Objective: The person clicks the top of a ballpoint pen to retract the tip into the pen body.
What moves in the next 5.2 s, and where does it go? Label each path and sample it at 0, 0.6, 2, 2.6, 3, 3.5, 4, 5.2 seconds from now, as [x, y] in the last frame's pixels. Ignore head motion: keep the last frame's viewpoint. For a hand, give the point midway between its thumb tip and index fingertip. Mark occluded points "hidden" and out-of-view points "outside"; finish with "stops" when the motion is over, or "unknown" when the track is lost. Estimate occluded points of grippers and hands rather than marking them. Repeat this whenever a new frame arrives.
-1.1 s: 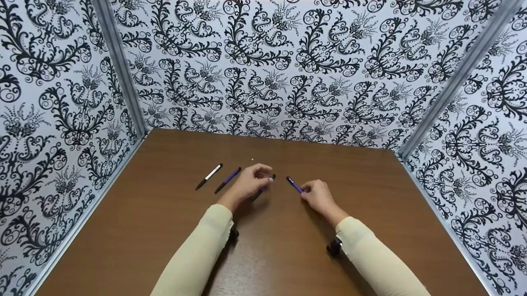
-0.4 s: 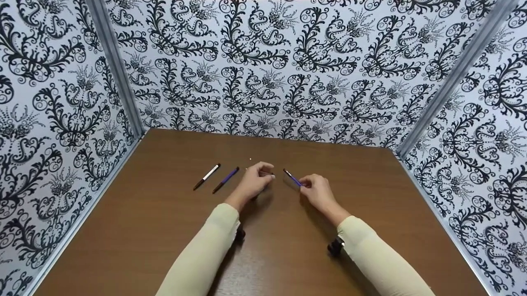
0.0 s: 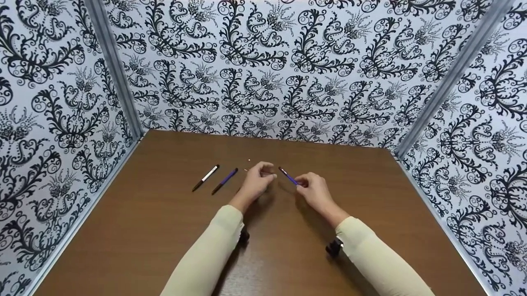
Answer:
left hand: [276, 174] [281, 170] [282, 167] [283, 167] [281, 165] [281, 164] [279, 164] [271, 168]
right hand: [298, 187] [295, 184] [291, 181] [291, 180] [290, 180] [290, 180] [292, 180] [298, 185]

